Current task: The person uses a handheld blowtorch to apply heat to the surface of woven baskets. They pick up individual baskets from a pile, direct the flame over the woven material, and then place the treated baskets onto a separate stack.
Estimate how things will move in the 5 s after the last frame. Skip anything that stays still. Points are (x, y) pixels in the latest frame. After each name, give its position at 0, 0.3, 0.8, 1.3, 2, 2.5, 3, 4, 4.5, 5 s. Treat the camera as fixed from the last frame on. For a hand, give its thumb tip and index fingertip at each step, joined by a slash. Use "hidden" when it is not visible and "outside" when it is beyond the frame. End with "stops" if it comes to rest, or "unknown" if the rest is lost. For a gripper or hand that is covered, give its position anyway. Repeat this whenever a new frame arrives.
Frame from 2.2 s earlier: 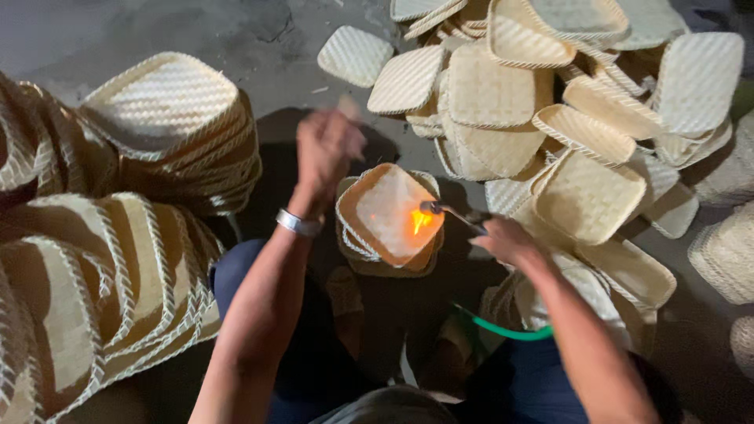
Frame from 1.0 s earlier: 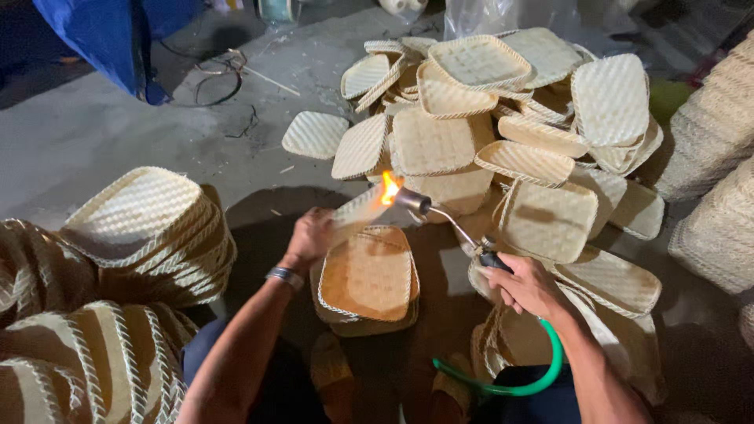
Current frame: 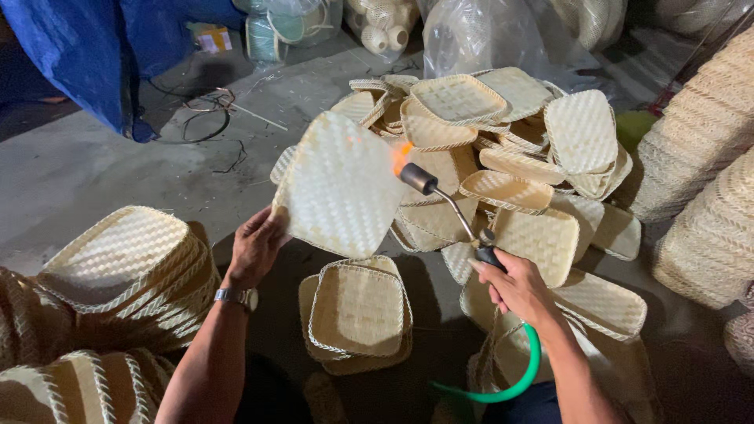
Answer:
blowtorch with green hose: (469, 231) (463, 248) (442, 243) (441, 214) (491, 194) (452, 196) (428, 228) (426, 239) (440, 253) (454, 249)
square woven basket tray: (339, 186) (327, 171) (325, 181) (336, 201) (400, 202) (403, 255) (352, 231) (288, 179) (285, 183) (303, 209)
left hand: (273, 216)/(282, 206) (260, 212)/(267, 202) (263, 214)/(271, 202) (279, 216)/(286, 205) (315, 231)/(328, 215) (372, 240)/(365, 202) (309, 214)/(321, 213) (228, 208)/(241, 199) (215, 201)/(230, 196) (232, 203)/(247, 204)
right hand: (476, 265)/(479, 274) (479, 283)/(478, 286) (457, 284)/(460, 289) (464, 251)/(463, 253) (478, 222)/(479, 229) (444, 243)/(456, 241) (437, 255)/(447, 275) (437, 273)/(455, 293) (462, 278)/(477, 298) (476, 268)/(485, 287)

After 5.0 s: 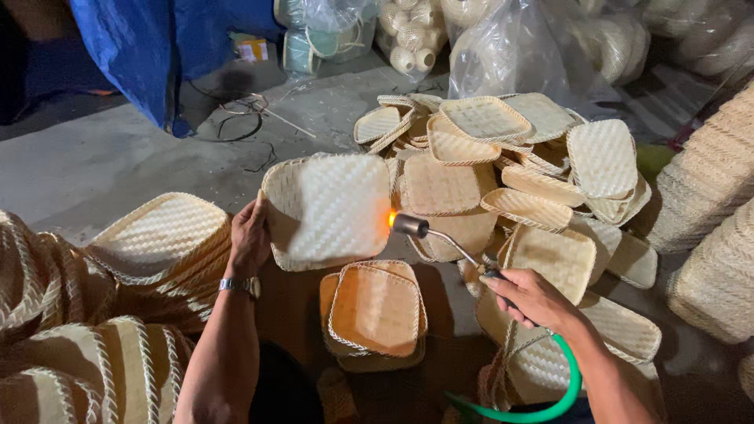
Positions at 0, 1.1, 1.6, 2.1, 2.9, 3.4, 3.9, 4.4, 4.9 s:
blowtorch with green hose: (471, 259) (438, 254) (488, 245) (527, 238) (507, 246) (483, 276) (453, 248) (472, 253) (469, 293)
square woven basket tray: (326, 211) (294, 212) (184, 179) (164, 224) (159, 233) stops
square woven basket tray: (375, 310) (375, 310) (375, 310) (375, 310) (375, 310) (375, 266) (376, 254) (371, 243) (358, 217)
left hand: (259, 200)/(272, 202) (313, 226)/(319, 219) (248, 214)/(253, 205) (219, 279)/(207, 265) (331, 311)/(322, 315) (327, 270)/(326, 279) (330, 255)/(334, 252) (329, 253)/(328, 244) (326, 247)/(324, 240)
right hand: (492, 280)/(499, 299) (461, 281)/(468, 298) unknown

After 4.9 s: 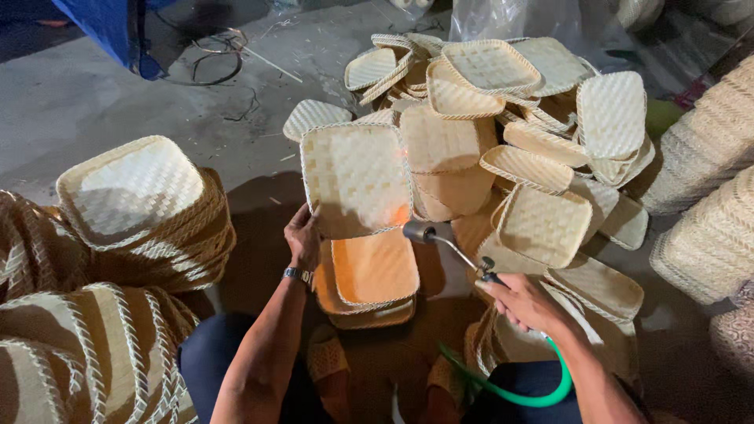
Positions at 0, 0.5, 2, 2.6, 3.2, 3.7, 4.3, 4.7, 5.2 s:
blowtorch with green hose: (470, 263) (430, 214) (481, 191) (444, 207) (427, 205) (431, 238) (458, 191) (455, 216) (484, 195)
square woven basket tray: (357, 180) (372, 188) (389, 229) (361, 209) (352, 194) (326, 167) (325, 163) (328, 165) (363, 240)
left hand: (319, 209)/(318, 201) (336, 224)/(335, 220) (321, 201)/(328, 194) (302, 199)/(308, 193) (294, 197)/(299, 187) (264, 189)/(269, 179) (261, 189)/(263, 178) (265, 190)/(270, 179) (329, 223)/(327, 205)
right hand: (484, 282)/(494, 298) (440, 249)/(450, 264) (477, 233)/(477, 246) (452, 243)/(456, 249) (440, 242)/(449, 254) (448, 271)/(460, 282) (469, 221)/(482, 233) (466, 245)/(479, 262) (494, 231)/(497, 248)

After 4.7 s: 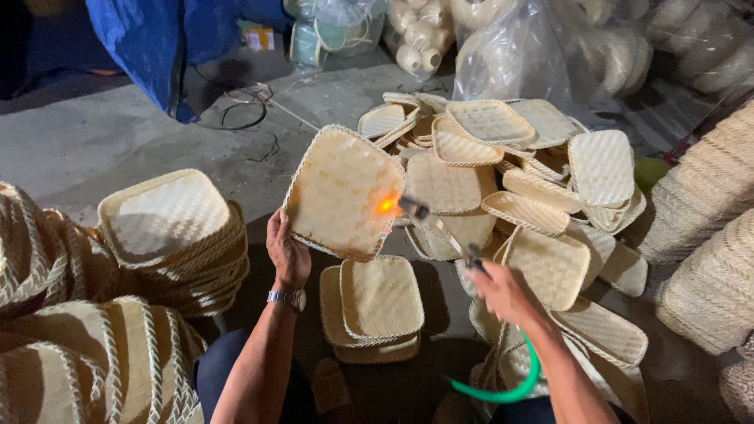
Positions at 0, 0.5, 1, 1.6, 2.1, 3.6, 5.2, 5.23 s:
blowtorch with green hose: (457, 245) (484, 226) (530, 248) (469, 275) (427, 281) (480, 260) (449, 291) (449, 295)
square woven basket tray: (344, 193) (371, 265) (402, 305) (375, 248) (369, 223) (354, 207) (340, 177) (341, 177)
left hand: (284, 216)/(288, 206) (339, 251)/(338, 234) (364, 312)/(372, 307) (349, 238)/(345, 231) (312, 219)/(326, 213) (284, 203)/(297, 195) (273, 199)/(284, 187) (273, 199)/(284, 187)
right hand: (467, 272)/(480, 289) (494, 259)/(497, 276) (536, 285)/(533, 300) (489, 306)/(492, 322) (452, 315)/(456, 321) (496, 292)/(501, 311) (476, 317)/(485, 334) (473, 321)/(484, 339)

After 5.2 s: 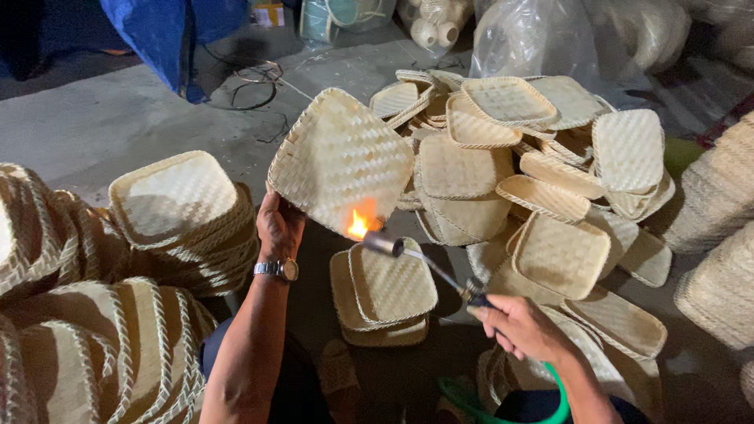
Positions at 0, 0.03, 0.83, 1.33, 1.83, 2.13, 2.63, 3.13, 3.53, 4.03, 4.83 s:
blowtorch with green hose: (454, 283) (453, 287) (494, 251) (518, 231) (527, 240) (504, 262) (490, 263) (483, 250) (457, 233) (477, 252) (433, 221)
square woven basket tray: (341, 164) (342, 163) (210, 158) (151, 207) stops
square woven basket tray: (394, 280) (394, 280) (394, 280) (394, 280) (387, 282) (386, 274) (378, 231) (382, 246) (382, 245) (370, 204) (380, 202)
left hand: (273, 187)/(284, 174) (273, 187)/(284, 174) (262, 185)/(269, 173) (267, 227)/(260, 213) (366, 312)/(343, 300) (351, 288)/(345, 288) (325, 234)/(324, 237) (337, 237)/(335, 240) (341, 238)/(333, 246) (325, 229)/(327, 225) (344, 237)/(347, 234)

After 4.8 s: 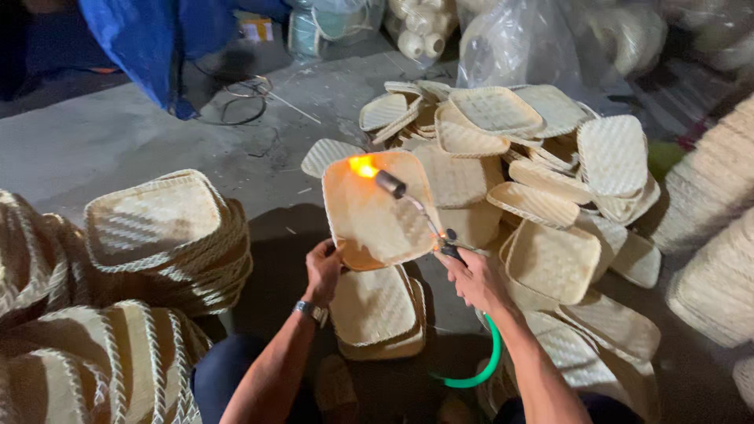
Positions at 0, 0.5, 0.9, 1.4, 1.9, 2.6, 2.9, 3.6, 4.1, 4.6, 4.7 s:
blowtorch with green hose: (431, 226) (483, 220) (522, 213) (480, 225) (421, 261) (449, 263) (460, 243) (450, 238) (451, 240) (515, 246) (529, 250)
square woven basket tray: (379, 210) (384, 227) (434, 242) (414, 300) (374, 222) (347, 201) (352, 205) (357, 216) (367, 238) (361, 299) (370, 300)
left hand: (344, 245)/(347, 241) (383, 280)/(379, 280) (355, 277)/(360, 272) (365, 244)/(362, 243) (324, 230)/(327, 227) (298, 221)/(299, 212) (300, 222)/(300, 212) (311, 224)/(302, 202) (322, 233)/(323, 218) (345, 280)/(342, 279) (358, 300)/(350, 290)
right hand: (444, 256)/(449, 271) (442, 259)/(451, 266) (488, 257)/(498, 261) (473, 276)/(482, 272) (442, 295)/(445, 306) (464, 291)/(476, 304) (469, 270)/(479, 284) (455, 263)/(466, 272) (458, 266)/(470, 282) (525, 279)/(525, 299) (536, 282)/(533, 298)

